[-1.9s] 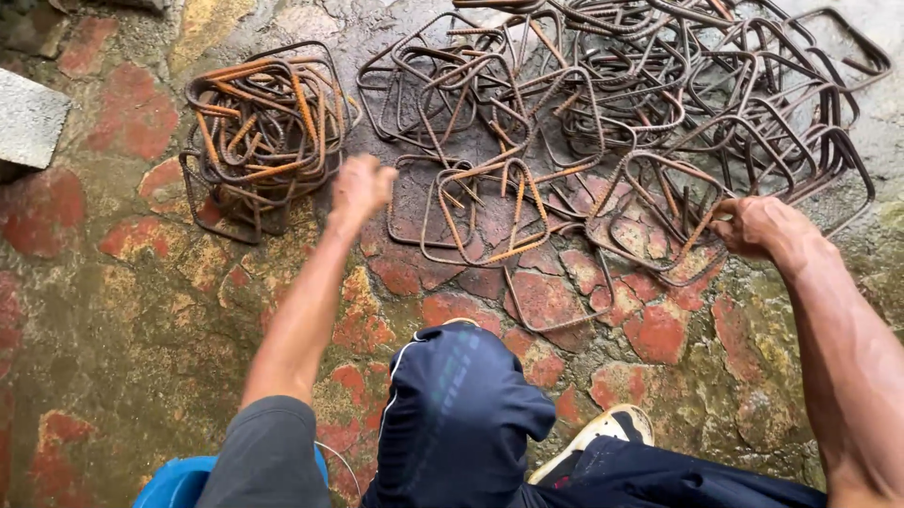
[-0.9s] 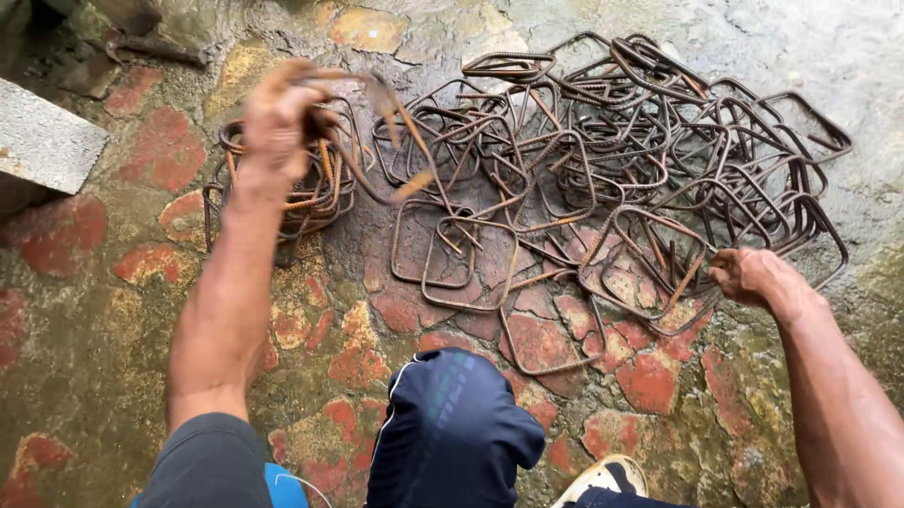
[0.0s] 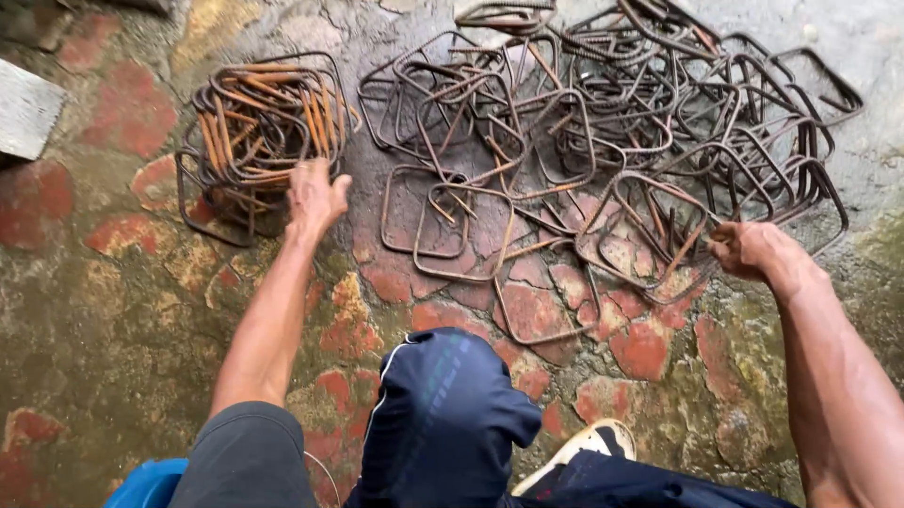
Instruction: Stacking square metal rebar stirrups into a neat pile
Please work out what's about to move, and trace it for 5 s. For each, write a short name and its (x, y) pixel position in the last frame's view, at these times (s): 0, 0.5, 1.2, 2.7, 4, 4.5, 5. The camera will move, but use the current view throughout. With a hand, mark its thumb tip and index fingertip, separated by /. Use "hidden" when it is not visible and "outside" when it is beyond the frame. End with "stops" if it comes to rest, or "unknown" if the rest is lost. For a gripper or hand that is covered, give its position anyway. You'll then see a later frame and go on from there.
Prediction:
brown square rebar stirrup: (463, 233) (470, 237) (225, 88) (334, 154) stops
dark square rebar stirrup: (427, 212) (427, 212) (427, 212) (427, 212) (237, 107) stops
left hand: (347, 181)/(330, 176) (445, 198)/(435, 206) (197, 95)/(164, 70) (416, 251)/(421, 252) (322, 160)/(278, 111) (350, 153)/(305, 107) (463, 148)/(422, 130)
right hand: (717, 248)/(712, 235) (723, 249)/(721, 236) (721, 251)/(721, 242) (730, 253)/(728, 244) (724, 249)/(722, 239) (720, 247)/(716, 239) (719, 252)/(715, 243)

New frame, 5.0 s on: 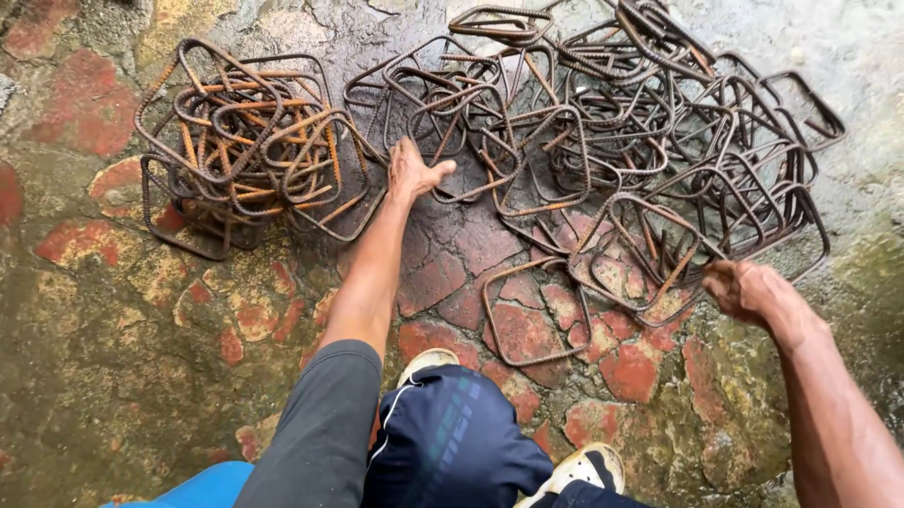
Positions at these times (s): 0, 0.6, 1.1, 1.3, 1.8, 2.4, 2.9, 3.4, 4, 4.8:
thin square rebar stirrup: (339, 189) (339, 189) (339, 189) (339, 189) (339, 189) (339, 189) (339, 189) (369, 221) (158, 181) (200, 128)
tangled bunch of dark stirrups: (438, 124) (450, 120) (472, 109) (501, 171) (539, 257) stops
dark square rebar stirrup: hidden hidden (428, 139) (428, 139) (428, 139) (440, 141) (630, 125) (639, 268) stops
left hand: (452, 164)/(409, 143) (435, 159)/(409, 109) (487, 146)/(509, 114) (548, 227)/(563, 210) (623, 355)/(615, 305) (477, 160)/(474, 153) (590, 168)/(613, 160) (362, 194)/(354, 152) (196, 152)/(203, 158) (262, 151)/(247, 143)
right hand: (709, 283)/(704, 272) (718, 307)/(712, 296) (704, 295)/(698, 280) (708, 292)/(703, 278) (672, 272)/(663, 241) (682, 293)/(664, 257) (703, 252)/(723, 211) (694, 276)/(688, 239) (718, 248)/(716, 223) (713, 251)/(709, 226)

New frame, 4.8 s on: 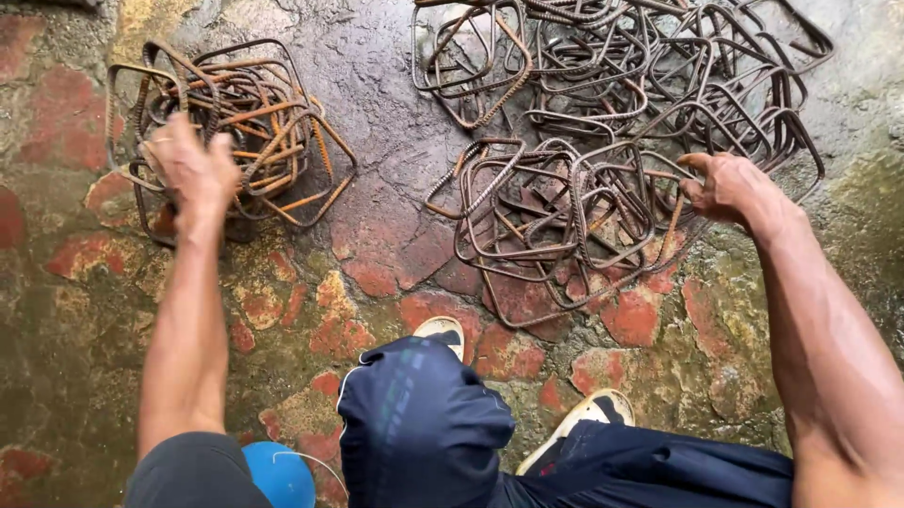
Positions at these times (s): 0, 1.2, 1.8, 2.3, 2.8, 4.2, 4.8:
tangled bunch of dark stirrups: (520, 209) (557, 208) (563, 229) (536, 233) (545, 241) (557, 275) (673, 254)
ribbed square rebar stirrup: hidden hidden hidden (530, 214) (525, 217) (446, 214) (411, 235)
left hand: (223, 140)/(206, 134) (557, 228)/(527, 202) (571, 237)/(542, 245) (516, 194)/(496, 214) (503, 217)/(486, 235) (390, 200)/(413, 212) (364, 251)/(380, 253)
right hand: (684, 184)/(679, 159) (746, 127)/(739, 148) (597, 195)/(601, 201) (567, 246)/(584, 240) (576, 277)/(580, 253) (585, 273)/(594, 257) (731, 225)/(721, 242)

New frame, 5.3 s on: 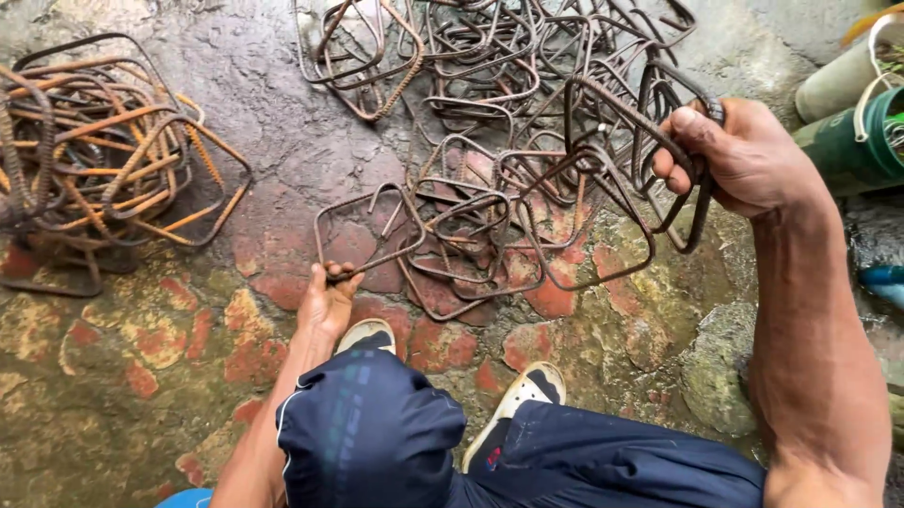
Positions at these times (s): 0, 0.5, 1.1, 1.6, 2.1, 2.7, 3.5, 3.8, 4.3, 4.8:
tangled bunch of dark stirrups: (629, 162) (618, 174) (615, 173) (682, 175) (638, 166) (596, 157) (588, 162) (579, 162) (551, 170) (468, 219)
ribbed square rebar stirrup: (370, 231) (384, 238) (382, 243) (382, 243) (382, 243) (382, 243) (373, 229) (369, 228) (359, 217) (419, 197)
left hand: (317, 264)/(330, 267) (362, 277)/(350, 278) (588, 272)/(584, 274) (536, 283)/(520, 267) (477, 266)/(479, 265) (423, 300)/(417, 280) (384, 253)/(384, 246) (373, 238)/(376, 222) (359, 198)/(360, 206) (442, 191)/(436, 173)
right hand: (667, 116)/(662, 144) (646, 151)/(640, 167) (648, 142)/(638, 163) (704, 108)/(689, 138) unknown

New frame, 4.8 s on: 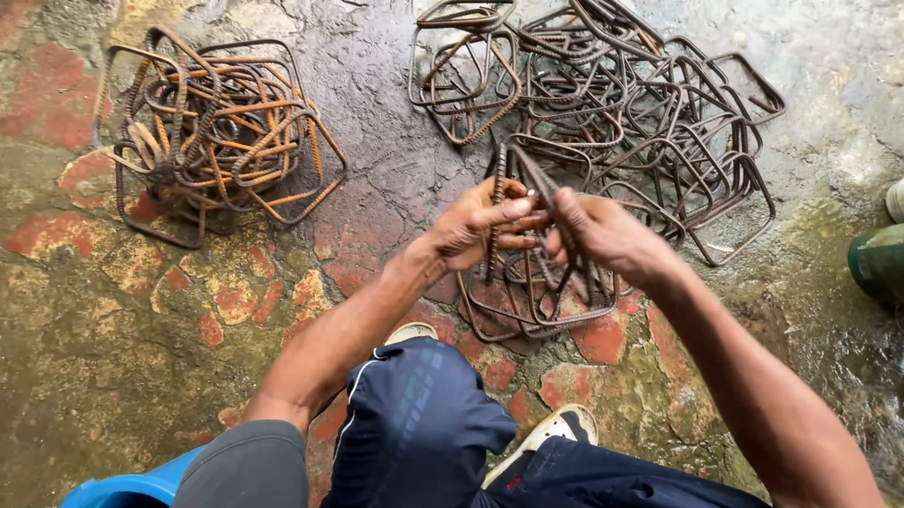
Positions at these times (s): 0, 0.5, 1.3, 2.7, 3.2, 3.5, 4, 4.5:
tangled bunch of dark stirrups: (548, 233) (471, 230) (43, 139) (150, 102) (135, 91) (127, 107) (133, 94) (121, 106)
ribbed square rebar stirrup: (497, 212) (434, 225) (12, 124) (110, 101) (104, 91) (102, 105) (107, 110) (103, 119)
small bunch of brown stirrups: (561, 279) (561, 279) (561, 279) (573, 295) (567, 249) (518, 226) (546, 198) (514, 207)
left hand: (530, 204)/(524, 189) (468, 220)/(458, 202) (44, 104)/(22, 86) (145, 111)/(105, 93) (112, 100)/(88, 105) (116, 113)/(104, 118) (120, 113)/(111, 137) (509, 233)/(519, 184)
right hand: (557, 188)/(543, 238) (587, 181)/(568, 227) (665, 259)/(648, 248) (581, 303)/(594, 277) (599, 282)/(592, 250) (593, 238)/(572, 193) (588, 225)/(592, 184) (542, 238)/(534, 186)

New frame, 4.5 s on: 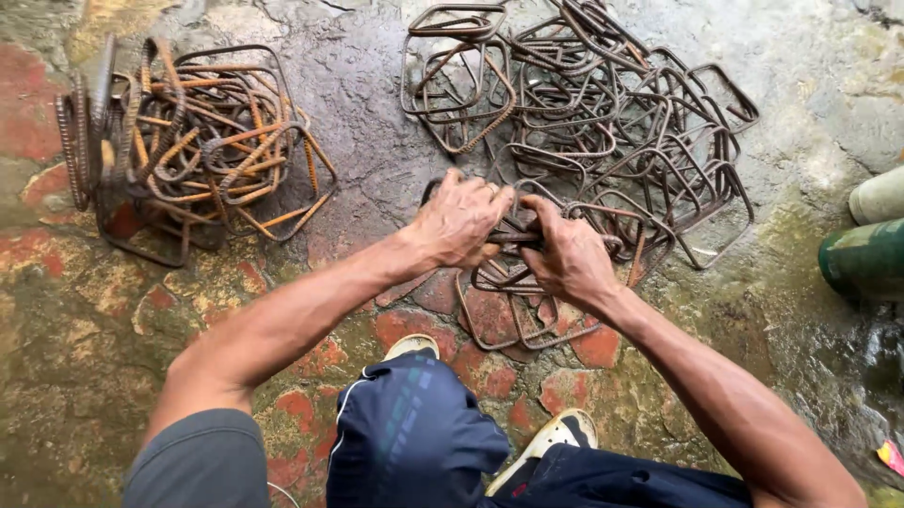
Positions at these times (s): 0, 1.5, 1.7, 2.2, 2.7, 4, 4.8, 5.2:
small bunch of brown stirrups: (501, 229) (206, 125) (333, 123) (333, 123) hidden hidden hidden hidden
rusty square rebar stirrup: hidden (565, 294) (565, 294) (570, 287) (584, 291) (693, 317) (724, 329) (727, 321)
left hand: (495, 252)/(504, 204) (238, 73)/(234, 81) (548, 244)/(544, 148) (539, 383)/(554, 307) (540, 366)/(552, 315) (552, 350)/(587, 303) (554, 339)/(575, 290) (564, 335)/(579, 284)
right hand: (528, 256)/(520, 206) (646, 310)/(654, 281) (576, 304)/(593, 281) (524, 315)/(570, 278) (591, 284)/(617, 270) (678, 302)/(672, 301) (663, 333)/(669, 324) (630, 253)/(651, 246)

